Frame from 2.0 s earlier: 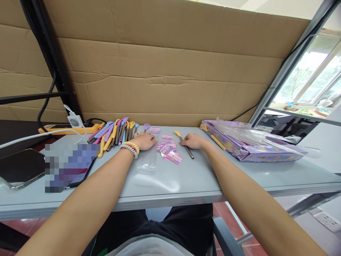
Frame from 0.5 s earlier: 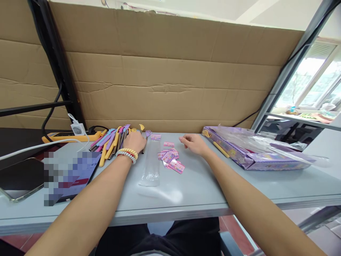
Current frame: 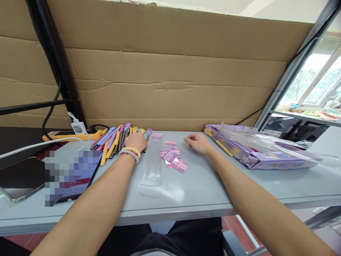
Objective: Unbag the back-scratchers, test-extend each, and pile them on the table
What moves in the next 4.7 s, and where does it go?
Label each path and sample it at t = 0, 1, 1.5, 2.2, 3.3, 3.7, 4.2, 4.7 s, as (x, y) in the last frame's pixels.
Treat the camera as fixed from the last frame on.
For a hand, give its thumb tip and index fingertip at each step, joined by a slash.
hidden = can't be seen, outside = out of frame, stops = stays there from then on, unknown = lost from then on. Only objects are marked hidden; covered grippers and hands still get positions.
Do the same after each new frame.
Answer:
telescopic back-scratcher with yellow claw and yellow handle: (218, 142) (218, 142) (218, 142) (213, 145) (204, 145) (199, 147) (199, 150) (198, 153)
clear plastic sleeve with purple label: (218, 142) (218, 142) (218, 142) (211, 143) (202, 143) (197, 146) (197, 149) (196, 151)
left hand: (142, 141)/(140, 140) (146, 137)/(144, 138) (147, 137)/(145, 138) (148, 136)/(147, 138) (160, 137)/(160, 140) (161, 140)/(161, 144) (162, 142)/(163, 145) (169, 145)/(165, 146)
right hand: (183, 138)/(189, 145) (203, 138)/(210, 134) (200, 140)/(207, 136) (201, 141)/(206, 139) (198, 144)/(199, 142) (195, 148)/(194, 144) (194, 148)/(193, 144) (190, 149)/(195, 146)

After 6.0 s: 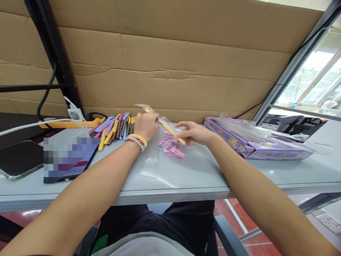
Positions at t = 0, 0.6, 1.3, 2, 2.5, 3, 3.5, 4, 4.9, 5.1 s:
telescopic back-scratcher with yellow claw and yellow handle: (165, 125) (162, 119) (156, 117) (161, 115) (164, 110) (159, 115) (157, 114) (159, 114) (162, 115) (168, 117)
clear plastic sleeve with purple label: (161, 122) (159, 117) (153, 113) (155, 109) (158, 107) (151, 113) (147, 112) stops
left hand: (156, 120)/(158, 118) (158, 121)/(154, 112) (152, 112)/(151, 107) (156, 112)/(152, 105) (157, 105)/(158, 118) (159, 108)/(159, 115) (157, 111)/(155, 113) (158, 111)/(156, 114) (157, 110)/(154, 113) (155, 107)/(154, 110)
right hand: (175, 135)/(173, 129) (180, 123)/(183, 121) (176, 136)/(177, 130) (177, 128)/(181, 130) (186, 119)/(184, 122) (182, 125)/(180, 121) (184, 123)/(182, 124) (180, 127)/(181, 126) (183, 126)/(183, 129) (185, 128)/(185, 130)

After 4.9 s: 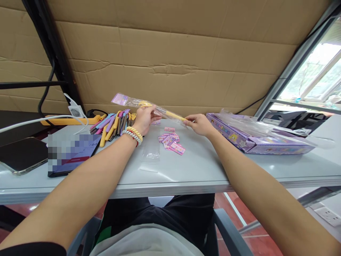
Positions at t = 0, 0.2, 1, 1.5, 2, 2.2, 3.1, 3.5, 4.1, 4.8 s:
telescopic back-scratcher with yellow claw and yellow handle: (163, 112) (168, 113) (177, 117) (183, 120) (195, 118) (200, 113) (190, 119) (189, 119) (187, 119) (194, 119)
clear plastic sleeve with purple label: (149, 107) (149, 106) (154, 106) (148, 107) (146, 106) (148, 108) (153, 109) (155, 112) (158, 112) (192, 125)
left hand: (157, 106)/(154, 109) (155, 103)/(155, 106) (162, 106)/(160, 109) (152, 105)/(150, 105) (147, 103)/(146, 104) (150, 104)/(148, 105) (166, 110)/(162, 109) (165, 118)/(164, 113) (166, 120)/(167, 114) (169, 117)/(169, 118)
right hand: (183, 122)/(183, 125) (185, 124)/(186, 126) (184, 127)/(183, 125) (183, 123)/(185, 126) (189, 119)/(195, 124) (192, 112)/(199, 119) (180, 128)/(186, 124) (180, 129)/(183, 123) (180, 131)/(180, 125) (189, 126)/(194, 127)

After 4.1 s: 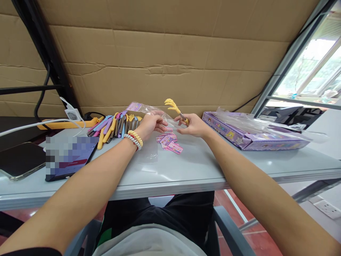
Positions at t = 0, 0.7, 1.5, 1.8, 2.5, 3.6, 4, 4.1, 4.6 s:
telescopic back-scratcher with yellow claw and yellow handle: (183, 118) (191, 119) (192, 113) (191, 110) (201, 102) (190, 114) (184, 119) stops
clear plastic sleeve with purple label: (154, 112) (189, 124) (190, 135) stops
left hand: (163, 120)/(164, 114) (166, 118)/(166, 119) (166, 120)/(166, 120) (167, 120)/(167, 122) (168, 121)/(167, 123) (168, 118)/(167, 120) (171, 118)/(171, 122) (171, 119)/(172, 123) (175, 122)/(171, 129)
right hand: (177, 131)/(177, 125) (186, 125)/(191, 126) (184, 110)/(193, 121) (185, 109)/(192, 119) (196, 101)/(197, 113) (183, 115)/(183, 120) (178, 123)/(177, 123) stops

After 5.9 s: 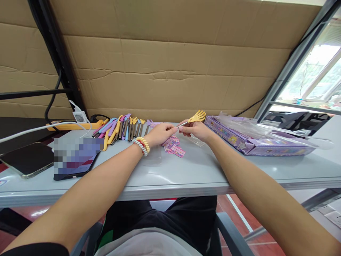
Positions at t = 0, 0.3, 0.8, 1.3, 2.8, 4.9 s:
telescopic back-scratcher with yellow claw and yellow handle: (181, 124) (181, 124) (180, 125) (180, 125) (173, 114) (194, 111)
left hand: (178, 129)/(174, 136) (178, 129)/(174, 136) (178, 130)/(172, 136) (178, 130)/(172, 137) (170, 120)/(172, 122) (145, 108)/(145, 112)
right hand: (179, 129)/(176, 128) (179, 128)/(176, 127) (179, 128)/(176, 128) (178, 128)/(177, 129) (172, 103)/(174, 106) (263, 103)/(258, 111)

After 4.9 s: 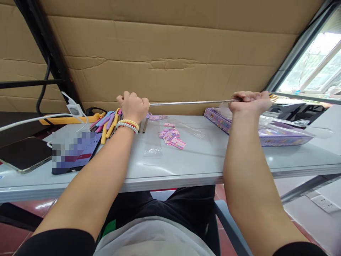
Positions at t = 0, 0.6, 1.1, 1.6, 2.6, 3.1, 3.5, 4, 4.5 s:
telescopic back-scratcher with yellow claw and yellow handle: (194, 102) (202, 102) (227, 99) (220, 102) (171, 107) (178, 109) (185, 108) (187, 110) (192, 108)
left hand: (143, 99)/(144, 104) (145, 97)/(141, 110) (138, 99)/(136, 108) (139, 101)/(138, 109) (162, 102)/(159, 113) (177, 117)/(174, 107) (185, 119)/(175, 111) (187, 125)/(175, 127) (189, 122)/(177, 129)
right hand: (265, 92)/(260, 101) (294, 89)/(273, 99) (338, 104)/(324, 105) (326, 86)/(301, 96) (183, 87)/(170, 98) (192, 86)/(183, 105) (185, 89)/(189, 105) (187, 87)/(192, 103) (191, 87)/(199, 102)

